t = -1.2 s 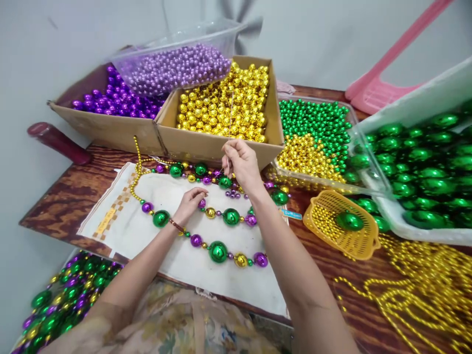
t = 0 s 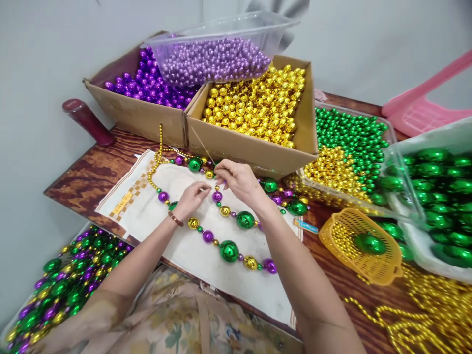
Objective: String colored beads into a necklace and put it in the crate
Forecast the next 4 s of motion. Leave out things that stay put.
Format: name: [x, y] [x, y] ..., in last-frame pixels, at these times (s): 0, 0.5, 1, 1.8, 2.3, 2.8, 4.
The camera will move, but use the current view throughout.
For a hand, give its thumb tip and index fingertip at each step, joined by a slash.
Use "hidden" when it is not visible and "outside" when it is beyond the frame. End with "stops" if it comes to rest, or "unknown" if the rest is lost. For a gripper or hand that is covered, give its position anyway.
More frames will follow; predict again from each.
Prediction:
purple, green and gold bead necklace: [229, 251] [231, 253] [239, 257] [229, 251] [229, 248] [228, 249] [229, 252]
long beading needle: [207, 153] [237, 140] [258, 62] [248, 108] [273, 122] [259, 122] [245, 148]
left hand: [211, 190]/[212, 189] [221, 195]/[224, 197] [244, 190]/[242, 191] [163, 120]/[157, 123] [111, 137]/[109, 143] [135, 152]/[132, 150] [235, 173]/[235, 178]
right hand: [217, 170]/[215, 176] [239, 153]/[238, 163] [251, 79]/[244, 102] [245, 143]/[245, 151] [266, 156]/[265, 162] [257, 156]/[256, 164] [246, 167]/[243, 173]

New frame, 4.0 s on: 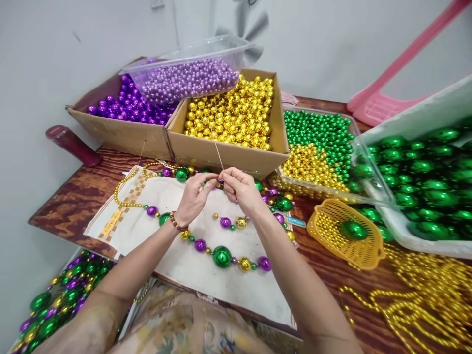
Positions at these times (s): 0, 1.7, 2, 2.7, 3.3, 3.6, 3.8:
long beading needle: [218, 155] [231, 205] [226, 206] [214, 207] [218, 209] [219, 212] [220, 215]
large green oval bead: [353, 230] [389, 238] [291, 219] [199, 178] [210, 180] [212, 182] [217, 189]
left hand: [214, 179]/[216, 184] [385, 249]/[381, 228] [273, 214]/[273, 204] [192, 173]/[197, 177] [206, 183]/[208, 173] [207, 186]/[209, 176] [213, 193]/[215, 183]
right hand: [221, 172]/[221, 178] [236, 208]/[235, 206] unknown

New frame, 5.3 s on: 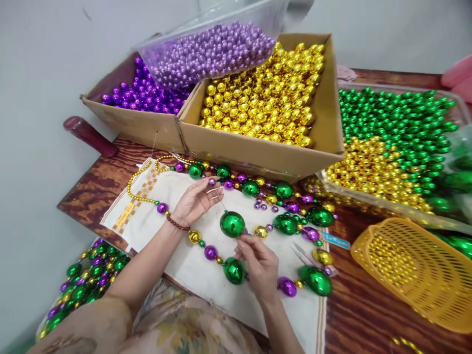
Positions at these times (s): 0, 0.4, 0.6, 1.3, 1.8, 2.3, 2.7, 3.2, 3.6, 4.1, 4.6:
long beading needle: [233, 225] [231, 225] [230, 224] [243, 190] [294, 176] [289, 172] [252, 193] [249, 193] [231, 193] [223, 198] [220, 199]
large green oval bead: [232, 224] [232, 223] [229, 221] [229, 213] stops
small lilac bead: [212, 182] [212, 184] [215, 186] hidden hidden hidden [230, 206] stops
left hand: [211, 180]/[215, 179] [210, 181]/[213, 181] [213, 186]/[215, 182] [246, 199]/[246, 203] [248, 206]/[249, 213] [232, 201]/[234, 196] [271, 122]/[262, 120] [266, 117]/[266, 101] [212, 158]/[215, 157] [206, 161]/[206, 158] [205, 164]/[205, 158]
right hand: [241, 241]/[237, 242] [238, 241]/[234, 240] [236, 235]/[234, 234] [253, 188]/[251, 187] [271, 187]/[268, 192] [267, 198]/[261, 199] [244, 215]/[236, 216] [243, 218]/[236, 214] [237, 219]/[230, 217] [232, 219]/[224, 218] [229, 218]/[223, 217]

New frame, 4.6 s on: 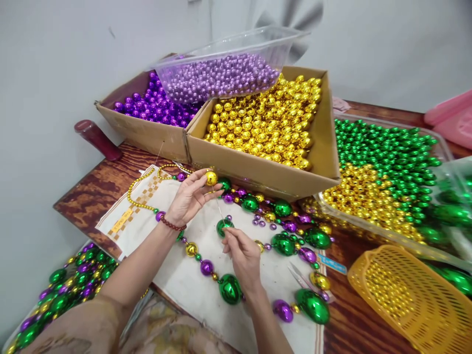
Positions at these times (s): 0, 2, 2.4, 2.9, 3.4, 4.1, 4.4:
medium gold bead: [211, 179] [221, 221] [216, 224] [210, 229] [219, 228] hidden hidden
left hand: [209, 177]/[209, 171] [369, 165]/[371, 168] unknown
right hand: [228, 233]/[222, 231] [229, 233]/[222, 231] [224, 239]/[217, 239] [222, 240]/[215, 239] [231, 240]/[224, 241] [217, 241]/[209, 240] [226, 239]/[216, 238]

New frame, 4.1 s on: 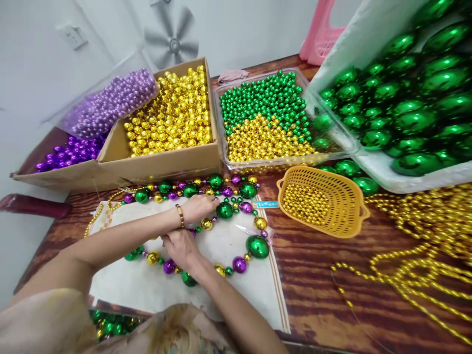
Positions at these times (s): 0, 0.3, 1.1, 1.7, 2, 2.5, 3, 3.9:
long beading needle: hidden hidden [144, 218] [131, 202] [135, 193] [163, 176] [169, 165] hidden
medium gold bead: hidden hidden [146, 227] [135, 219] [136, 215] hidden hidden [139, 239]
small green bead: hidden hidden [121, 204] [142, 210] [145, 206] hidden hidden hidden
left hand: [215, 207]/[214, 211] [185, 199]/[191, 197] [114, 200]/[121, 199] [127, 205]/[135, 205] [132, 198]/[140, 201] [155, 203]/[157, 207] [156, 212]/[159, 216] [136, 222]/[143, 224]
right hand: [165, 237]/[159, 240] [170, 232]/[163, 235] [159, 232]/[158, 236] [152, 223]/[156, 214] [150, 221]/[156, 201] [155, 183]/[160, 187] [159, 179]/[167, 183] [177, 208]/[179, 207]

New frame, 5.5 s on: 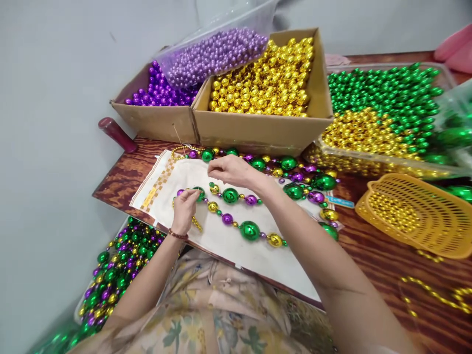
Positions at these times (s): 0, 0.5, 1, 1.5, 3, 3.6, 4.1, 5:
purple, green and gold bead necklace: [249, 231] [253, 228] [252, 229] [255, 228] [245, 224] stops
small thread snips: [316, 218] [316, 218] [316, 218] [315, 218] [213, 163] [269, 210] [283, 207] [283, 207]
left hand: [201, 191]/[200, 193] [210, 183]/[208, 184] [203, 184]/[202, 185] [202, 182]/[199, 185] [196, 184]/[197, 189] [204, 174]/[205, 178] [201, 173]/[201, 178] [199, 174]/[194, 174]
right hand: [213, 173]/[210, 179] [202, 161]/[201, 166] [341, 210]/[334, 215] [316, 219]/[317, 223] [219, 168]/[217, 166] [265, 203]/[263, 205] [209, 175]/[207, 179] [205, 182]/[206, 186]

